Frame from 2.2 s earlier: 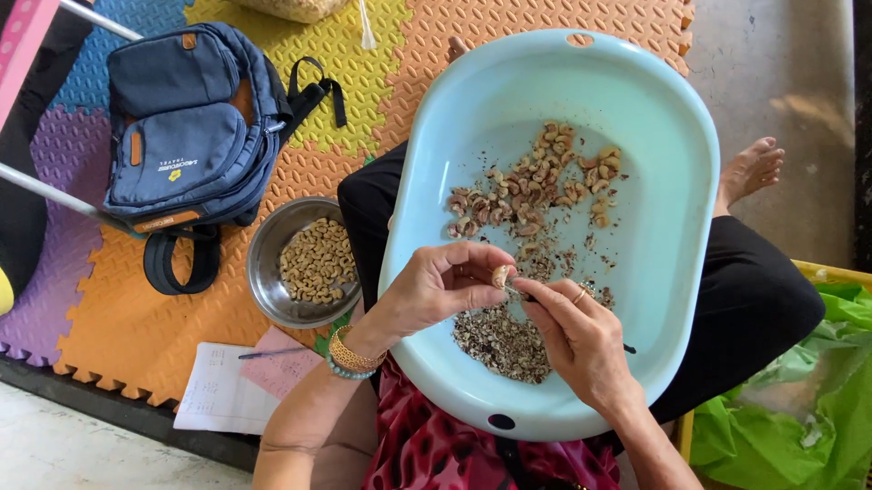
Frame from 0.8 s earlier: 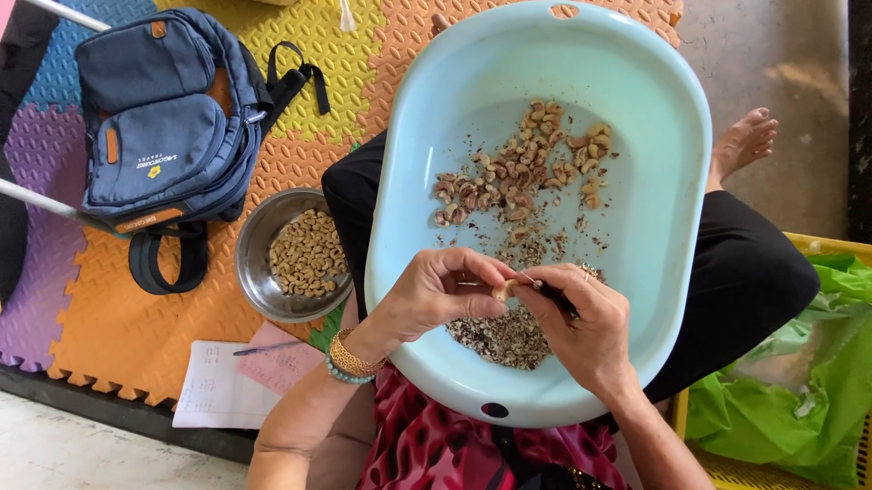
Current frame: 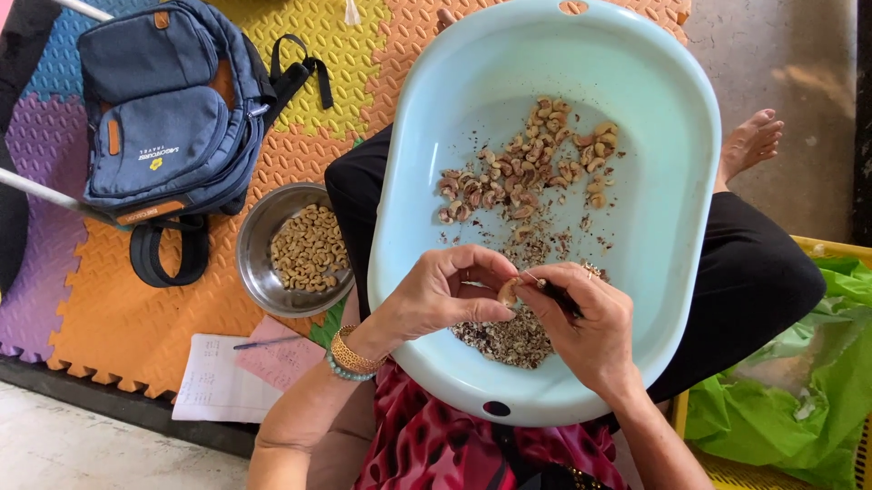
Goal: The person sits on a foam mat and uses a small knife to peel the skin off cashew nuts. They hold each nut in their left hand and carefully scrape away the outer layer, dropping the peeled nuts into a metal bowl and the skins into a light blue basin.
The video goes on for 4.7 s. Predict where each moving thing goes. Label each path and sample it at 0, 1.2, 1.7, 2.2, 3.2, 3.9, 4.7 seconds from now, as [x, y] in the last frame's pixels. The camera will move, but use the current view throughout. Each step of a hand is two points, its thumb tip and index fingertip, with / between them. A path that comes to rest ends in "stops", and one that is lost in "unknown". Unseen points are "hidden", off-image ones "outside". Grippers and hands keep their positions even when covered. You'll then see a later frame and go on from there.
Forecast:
small black-handled knife: [560, 297] [554, 288] [563, 305] [567, 302] [583, 303] [580, 299] [568, 294]
cashew nut: [510, 290] [490, 266] [493, 270] [492, 270] [494, 276] [482, 260] [465, 248]
left hand: [505, 319]/[511, 277] [491, 293]/[494, 252] [495, 296]/[497, 252] [495, 295]/[497, 254] [488, 292]/[493, 256] [487, 284]/[482, 235] [449, 238]/[472, 229]
right hand: [524, 286]/[525, 279] [543, 281]/[527, 273] [521, 290]/[511, 274] [522, 286]/[511, 270] [532, 281]/[515, 266] [535, 278]/[523, 259] [539, 277]/[522, 262]

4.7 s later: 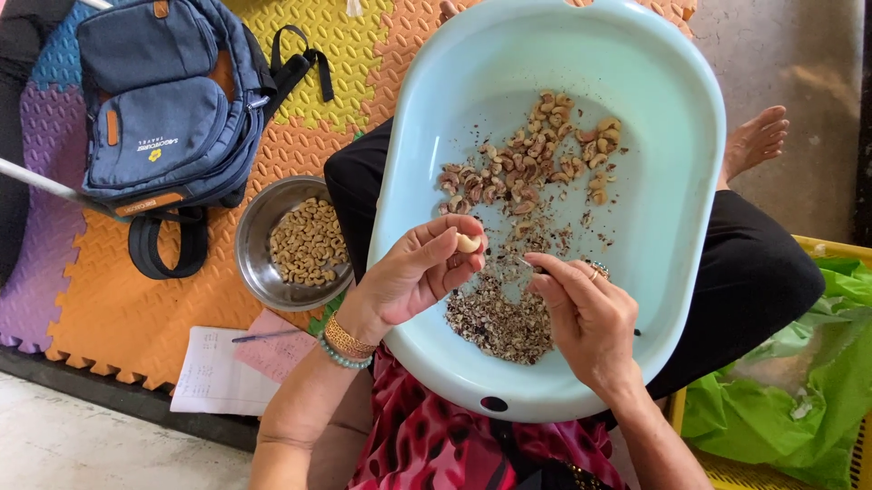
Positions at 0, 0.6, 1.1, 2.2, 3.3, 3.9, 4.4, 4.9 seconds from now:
small black-handled knife: [572, 291] [560, 288] [561, 278] [573, 298] [576, 303] [660, 276] [672, 281] [680, 285]
cashew nut: [469, 244] [512, 275] [527, 270] [501, 251] [498, 270] [313, 206] hidden hidden
left hand: [452, 233]/[476, 225] [509, 292]/[517, 267] [519, 288]/[524, 256] [496, 270]/[494, 237] [496, 290]/[498, 264] [317, 220]/[302, 197] [330, 174]/[320, 149] [587, 125]/[609, 113]
right hand: [544, 273]/[526, 258] [528, 284]/[522, 271] [534, 281]/[533, 273] [540, 276]/[526, 253] [537, 274]/[521, 253] [664, 263]/[650, 244] [696, 261]/[674, 241] [707, 266]/[688, 239]

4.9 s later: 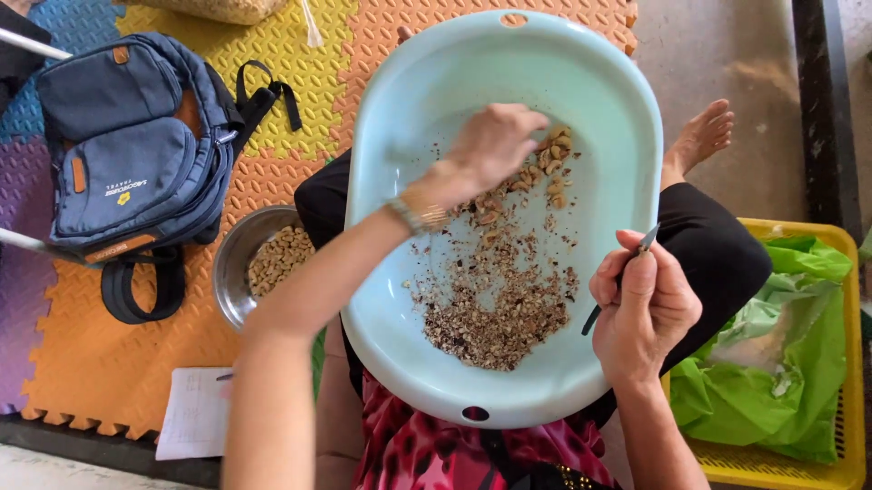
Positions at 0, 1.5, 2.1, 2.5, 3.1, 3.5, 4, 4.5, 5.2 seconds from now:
small black-handled knife: [621, 278] [574, 261] [556, 281] [528, 288] [539, 298] [536, 295] [544, 292] [534, 298] [548, 293]
cashew nut: hidden [536, 242] [513, 267] [482, 256] [477, 261] [473, 263] [458, 274] [456, 262] [457, 272]
left hand: [529, 137]/[548, 124] [537, 249]/[548, 232] [511, 289]/[519, 255] [482, 285]/[484, 248] [476, 289]/[477, 252] [471, 293]/[472, 257] [462, 298]/[461, 263] [462, 291]/[456, 254] [464, 298]/[459, 263]
right hand: [642, 257]/[623, 233] [547, 256]/[555, 244] [535, 265]/[526, 257] [515, 280]/[498, 260] [500, 281]/[484, 266] [497, 278]/[481, 262] [502, 272]/[489, 256] [489, 278]/[473, 264] [502, 267]/[486, 251]

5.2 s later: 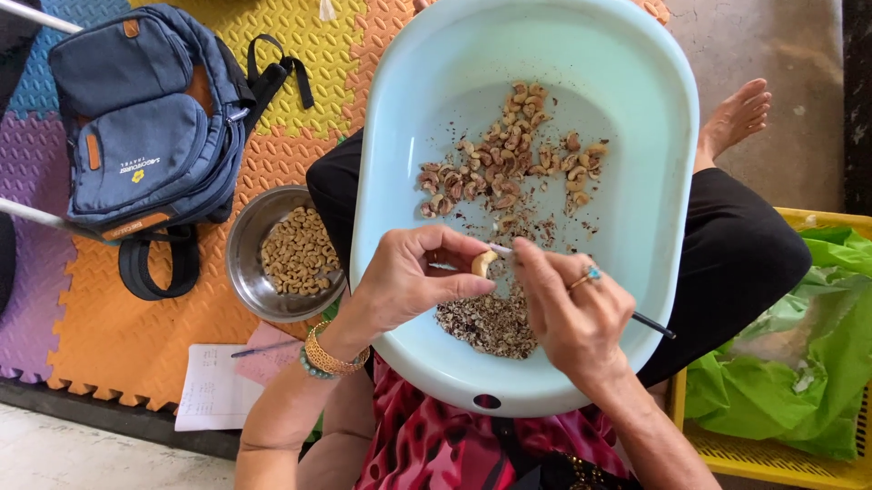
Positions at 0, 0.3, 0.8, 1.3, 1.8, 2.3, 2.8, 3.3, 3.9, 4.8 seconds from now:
small black-handled knife: [580, 290] [562, 293] [588, 291] [543, 275] [545, 277] [550, 288] [555, 291] [558, 290] [555, 291] [574, 293]
left hand: [489, 290]/[484, 252] [485, 284]/[483, 246] [489, 291]/[488, 256] [481, 274]/[496, 255] [475, 273]/[493, 254] [471, 264]/[483, 245] [469, 261]/[477, 246] [468, 263]/[476, 247] [468, 265]/[474, 248] [467, 271]/[476, 254]
right hand: [532, 259]/[516, 242] [511, 271]/[499, 254] [533, 262]/[518, 245] [515, 266]/[511, 257] [513, 265]/[508, 253] [519, 270]/[502, 254] [508, 272]/[499, 255] [510, 268]/[499, 250] [508, 271]/[494, 255] [519, 263]/[504, 246]

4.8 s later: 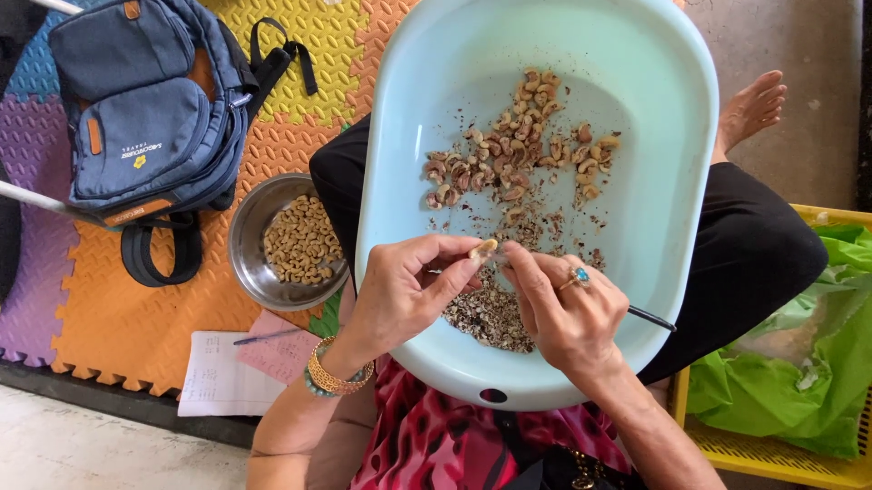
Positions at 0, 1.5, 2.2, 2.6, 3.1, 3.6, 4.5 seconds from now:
small black-handled knife: [583, 290] [585, 286] [546, 280] [533, 285] [554, 293] stops
cashew nut: [484, 250] [475, 260] [490, 260] [489, 263] [482, 262] [478, 268] [474, 272]
left hand: [472, 266]/[482, 249] [459, 272]/[469, 259] [476, 267]/[488, 246] [477, 266]/[489, 244] [477, 280]/[483, 241] [474, 287]/[482, 249] [471, 295]/[479, 252]
right hand: [526, 258]/[510, 241] [529, 258]/[510, 243] [506, 270]/[505, 260] [492, 282]/[496, 272] [511, 275]/[495, 261] [506, 285]/[491, 275] [506, 286]/[489, 275]

